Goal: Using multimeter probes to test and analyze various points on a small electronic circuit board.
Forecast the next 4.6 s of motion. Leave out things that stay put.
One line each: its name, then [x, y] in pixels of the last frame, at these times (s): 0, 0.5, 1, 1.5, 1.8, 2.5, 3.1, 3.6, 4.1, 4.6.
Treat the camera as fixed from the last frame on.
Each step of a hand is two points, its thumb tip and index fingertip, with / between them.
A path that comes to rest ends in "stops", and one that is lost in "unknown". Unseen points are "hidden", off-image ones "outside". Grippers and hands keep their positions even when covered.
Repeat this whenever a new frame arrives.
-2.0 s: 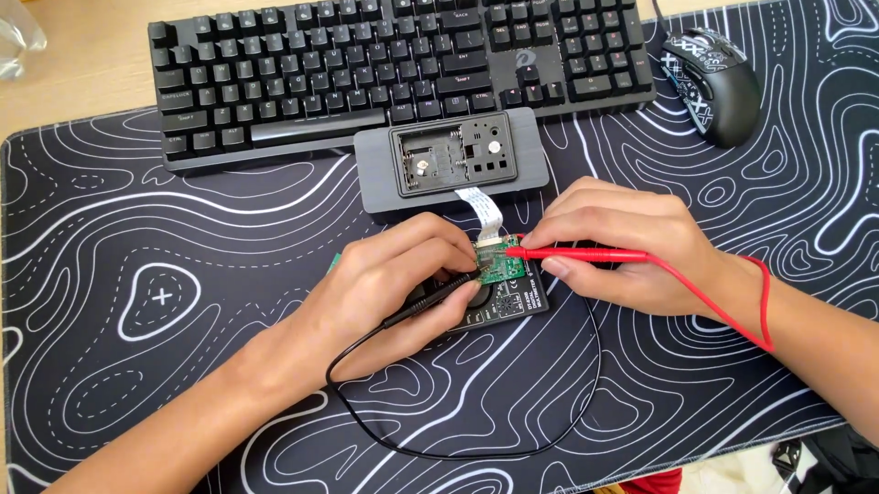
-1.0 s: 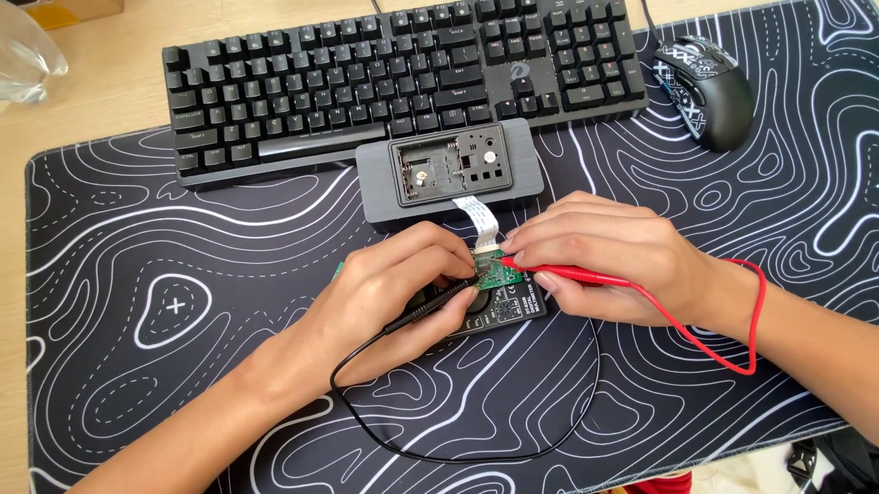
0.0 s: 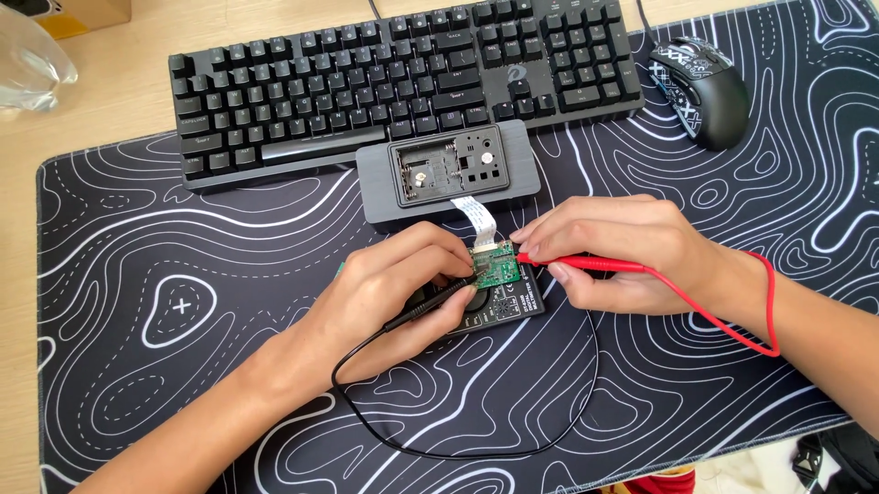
red multimeter probe: [580, 262] [573, 261] [581, 261] [573, 237] [581, 229] [571, 233] [577, 231] [580, 230] [572, 234] [575, 236]
right hand: [546, 270]/[534, 261] [538, 275]/[526, 261] [548, 269]/[536, 260] [541, 252]/[521, 246] [552, 239]/[537, 239] [542, 247]/[521, 242] [547, 244]/[527, 241] [552, 243]/[533, 237] [540, 248]/[525, 240] [544, 246]/[531, 244]

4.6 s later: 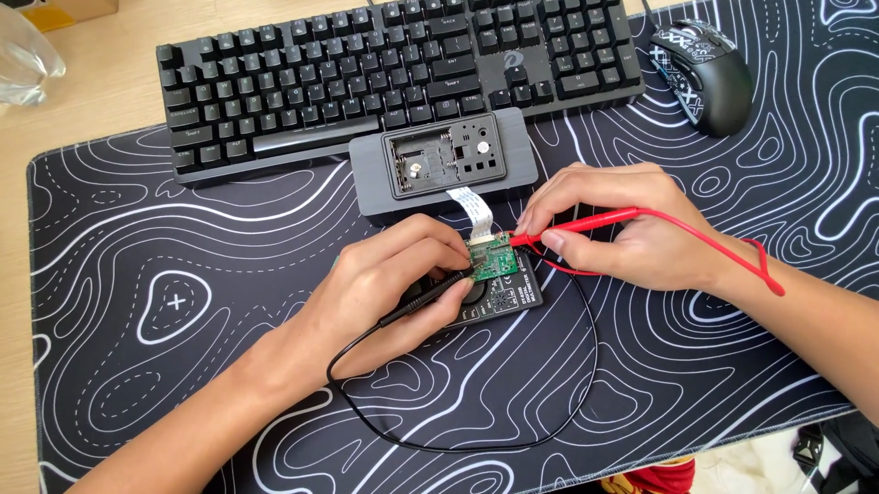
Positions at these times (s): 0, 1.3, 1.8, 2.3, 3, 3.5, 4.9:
red multimeter probe: [574, 226] [566, 241] [564, 238] [551, 252] [550, 250] [546, 256] [551, 237]
right hand: [543, 237]/[529, 235] [531, 256]/[515, 243] [532, 250]/[517, 242] [521, 267]/[501, 248] [523, 263]/[504, 242] [520, 269]/[501, 248] [525, 250]/[507, 236]

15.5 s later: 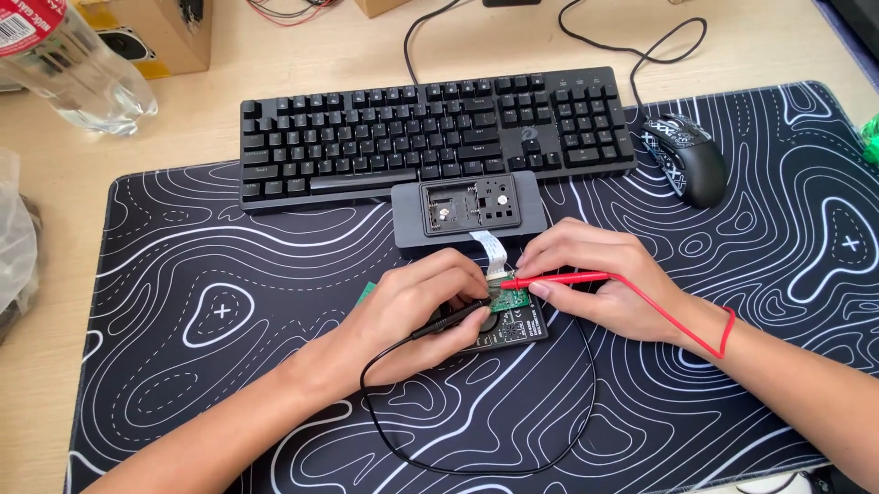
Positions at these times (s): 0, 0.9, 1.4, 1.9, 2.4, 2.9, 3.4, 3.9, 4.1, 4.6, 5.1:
right hand: [532, 283]/[522, 279] [535, 281]/[525, 279] [537, 276]/[528, 279] [536, 289]/[521, 283] [538, 297]/[524, 303] [532, 291]/[515, 280] [530, 295]/[510, 286] stops

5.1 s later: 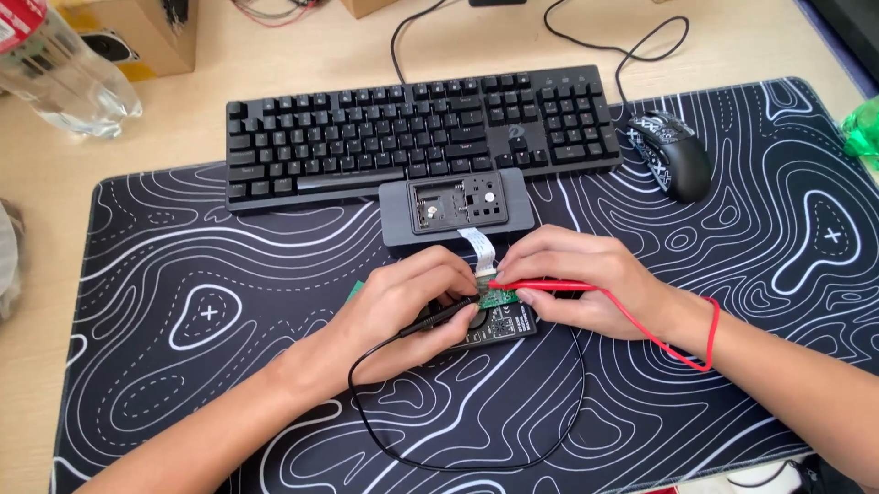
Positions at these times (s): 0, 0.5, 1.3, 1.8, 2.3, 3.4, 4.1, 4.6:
red multimeter probe: [543, 285] [547, 285] [550, 281] [564, 276] [566, 279] stops

